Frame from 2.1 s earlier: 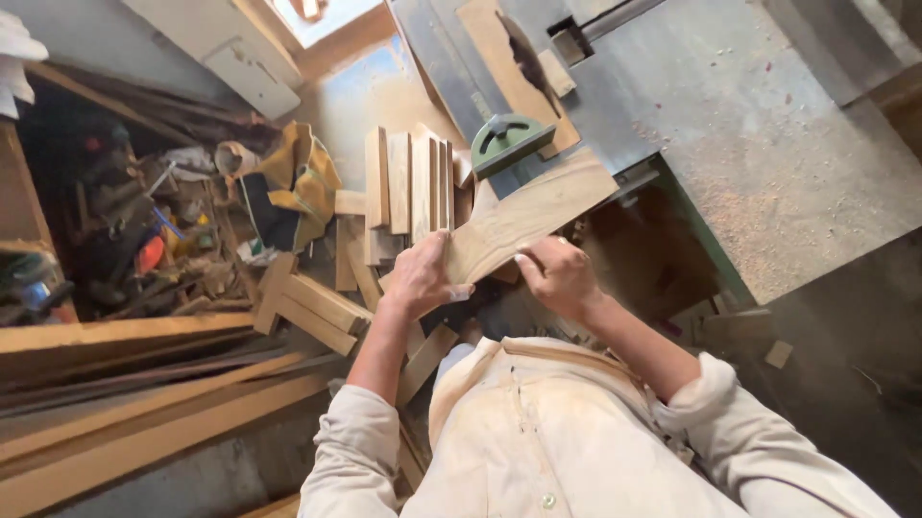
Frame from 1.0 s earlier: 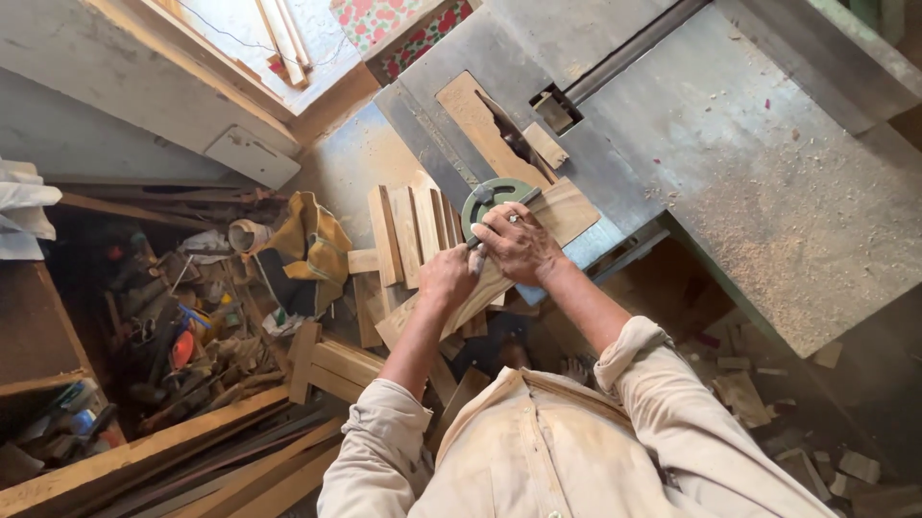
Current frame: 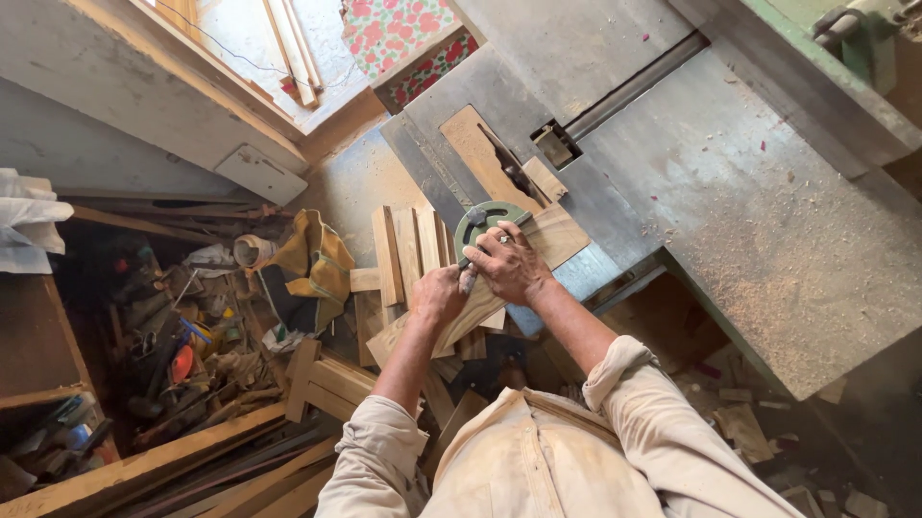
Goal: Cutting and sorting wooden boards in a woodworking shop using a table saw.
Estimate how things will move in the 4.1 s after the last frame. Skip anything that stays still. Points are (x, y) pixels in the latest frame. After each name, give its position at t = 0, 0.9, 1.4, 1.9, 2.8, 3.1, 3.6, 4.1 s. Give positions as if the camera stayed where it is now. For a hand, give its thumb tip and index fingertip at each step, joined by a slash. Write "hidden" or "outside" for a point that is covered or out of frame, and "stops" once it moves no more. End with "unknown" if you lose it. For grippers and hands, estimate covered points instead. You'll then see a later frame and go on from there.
short wide wooden board: (481, 286) (480, 279) (480, 280) (480, 278) (477, 276) (477, 274) (476, 270) (474, 265)
green miter gauge: (490, 227) (489, 222) (489, 221) (489, 220) (487, 217) (487, 213) (486, 209) (484, 203)
left hand: (474, 269)/(458, 283) (472, 265)/(458, 277) (472, 264)/(459, 277) (472, 262)/(461, 273) (471, 258)/(457, 271) (470, 256)/(457, 268) (468, 252)/(458, 262) (466, 246)/(453, 262)
right hand: (477, 265)/(466, 250) (480, 262)/(465, 245) (478, 260)/(466, 244) (479, 258)/(466, 242) (479, 252)/(464, 237) (478, 250)/(464, 236) (477, 245)/(464, 231) (474, 240)/(462, 226)

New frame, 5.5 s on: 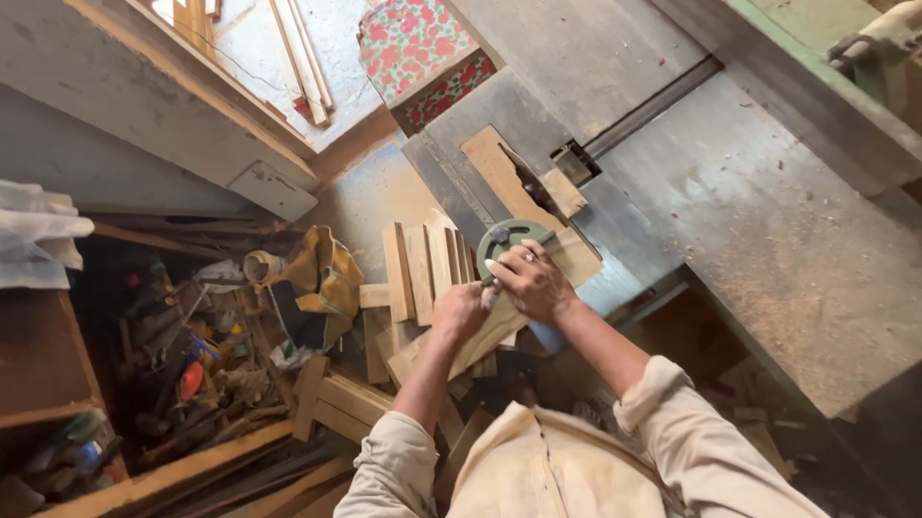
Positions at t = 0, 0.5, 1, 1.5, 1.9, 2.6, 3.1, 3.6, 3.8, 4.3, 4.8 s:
short wide wooden board: (497, 307) (592, 361) (598, 242) (605, 96) (597, 133) (533, 341) (516, 333) (508, 328) (506, 324) stops
green miter gauge: (511, 245) (511, 274) (511, 274) (511, 274) (511, 274) (511, 274) (514, 278) (511, 274) (509, 269) stops
small wooden offcut block: (562, 193) (562, 193) (562, 193) (562, 193) (569, 219) hidden hidden hidden hidden hidden hidden
left hand: (495, 285)/(483, 297) (544, 357)/(543, 361) (600, 425)/(597, 417) (476, 459)/(470, 463) (467, 463)/(461, 470) (476, 378)/(439, 355) (425, 370)/(435, 376) (489, 328)/(471, 331) (501, 309)/(482, 321) stops
right hand: (505, 282)/(490, 262) (624, 389)/(635, 370) unknown

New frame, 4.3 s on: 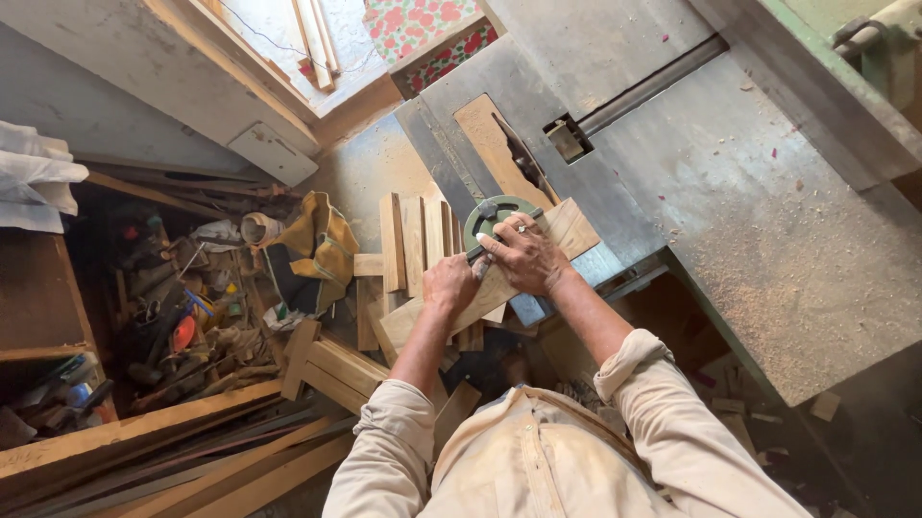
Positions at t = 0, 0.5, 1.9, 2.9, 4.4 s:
short wide wooden board: (490, 275) (491, 272) (488, 263) (484, 255) (475, 256)
green miter gauge: (498, 222) (501, 218) (497, 210) (492, 202) (493, 193)
left hand: (489, 257)/(470, 270) (487, 255)/(468, 268) (485, 247)/(465, 259) (480, 237)/(459, 252) (481, 230)/(461, 245)
right hand: (494, 258)/(480, 236) (496, 252)/(483, 232) (497, 243)/(480, 224) (494, 233)/(475, 214) (485, 230)/(472, 213)

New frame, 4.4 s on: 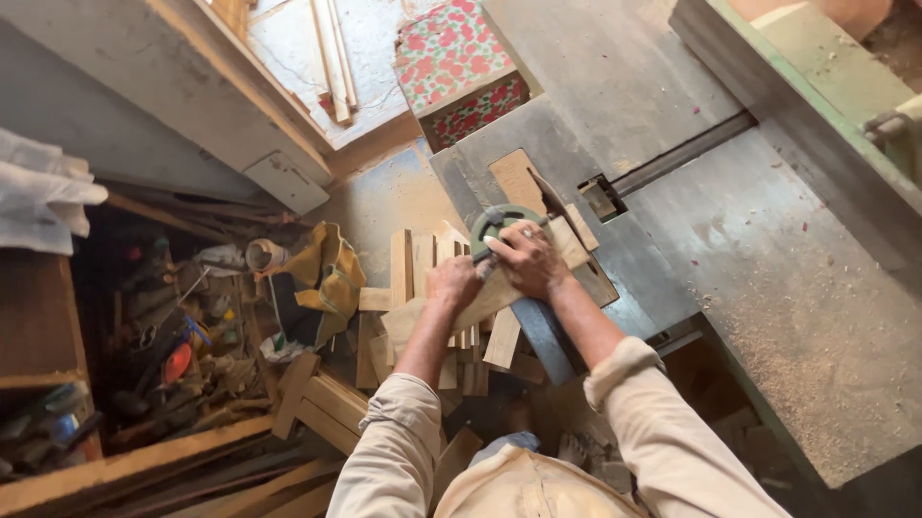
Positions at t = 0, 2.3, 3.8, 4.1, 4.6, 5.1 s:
green miter gauge: (506, 230) (563, 267) stops
pair of wooden boards: (327, 427) (327, 427) (287, 434) (288, 433) (279, 434) (361, 486)
left hand: (494, 261)/(472, 274) outside (343, 457)/(312, 480) (337, 444)/(296, 464) (321, 450)/(283, 467) outside

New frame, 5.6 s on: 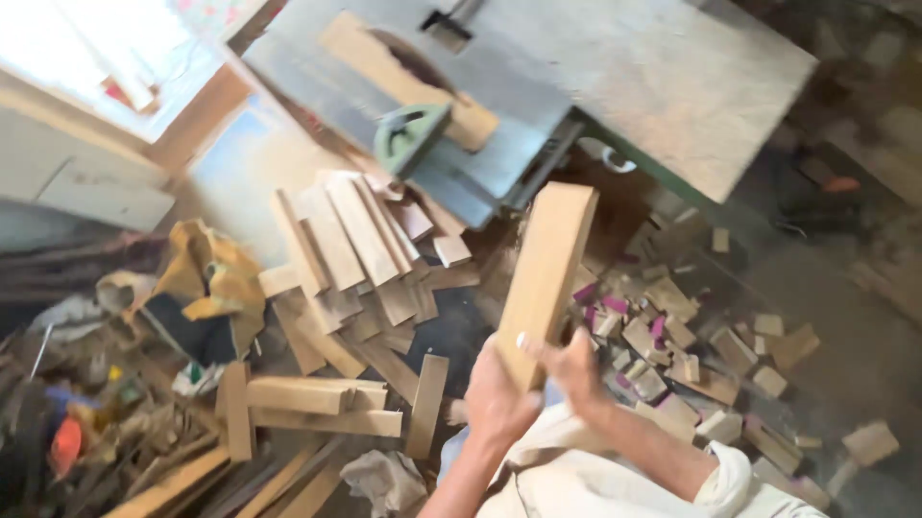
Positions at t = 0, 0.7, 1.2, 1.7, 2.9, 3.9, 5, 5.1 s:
pair of wooden boards: (545, 281) hidden hidden hidden hidden hidden (735, 92) (735, 92)
long wooden plank: (329, 422) (329, 422) (329, 422) (207, 479) (254, 474) (284, 313) (700, 69) (690, 74)
long wooden plank: hidden hidden hidden hidden hidden (230, 169) outside outside
stack of short wooden boards: (305, 394) (305, 394) (305, 394) (305, 394) (198, 450) (434, 320) (855, 135) (844, 129)
short narrow wooden slat: (238, 410) (238, 410) (238, 410) hidden (46, 483) (486, 256) stops
left hand: (538, 384)/(508, 338) outside/(412, 516) (305, 517)/outside (182, 506)/outside (240, 508)/(250, 498) outside/(361, 447) (781, 100)/(752, 71) (773, 90)/(745, 65)

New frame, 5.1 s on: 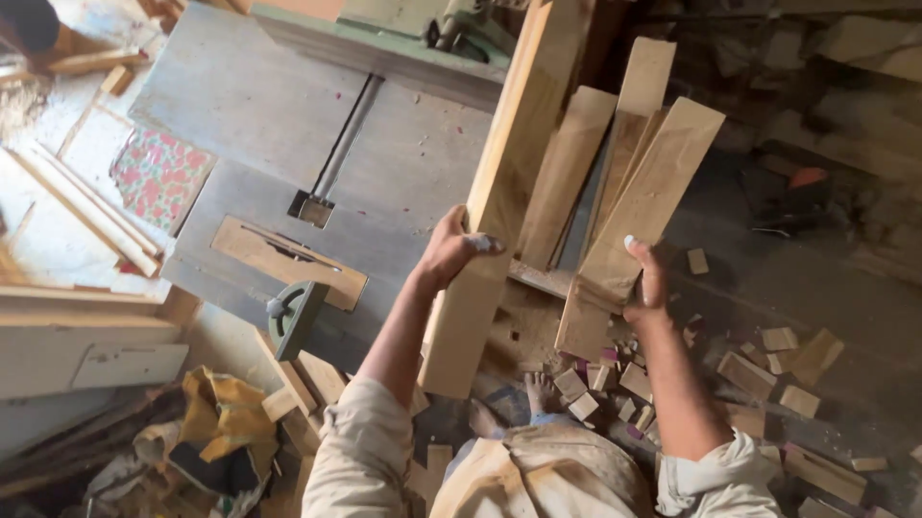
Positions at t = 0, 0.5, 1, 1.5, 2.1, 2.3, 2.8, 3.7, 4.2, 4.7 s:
green miter gauge: (295, 318) (295, 318) (295, 318) (295, 318) (295, 318) (295, 318) (295, 318) (296, 337) (314, 333) (306, 326)
long wooden plank: (497, 194) (524, 189) (530, 174) (519, 169) (417, 291) (261, 383) outside (293, 371) (302, 340) (302, 313)
long wooden plank: (494, 144) (525, 122) hidden hidden hidden (474, 217) stops
stack of short wooden boards: (648, 199) (624, 178) (639, 171) (626, 168) (542, 241) stops
left hand: (498, 247)/(485, 217) (505, 226)/(507, 210) (522, 251)/(480, 191) (502, 264)/(467, 212) (433, 413)/(361, 381) (383, 449)/(300, 460) outside (274, 448)/(275, 463) (281, 401)/(283, 421) (279, 383)/(281, 390)
right hand: (633, 241)/(623, 237) (613, 217)/(598, 212) (618, 206)/(605, 200) (607, 199)/(601, 191) (552, 288)/(557, 274) (370, 467)/(352, 410) outside (247, 453)/(247, 419) (267, 405)/(249, 390) (261, 381)/(249, 373)

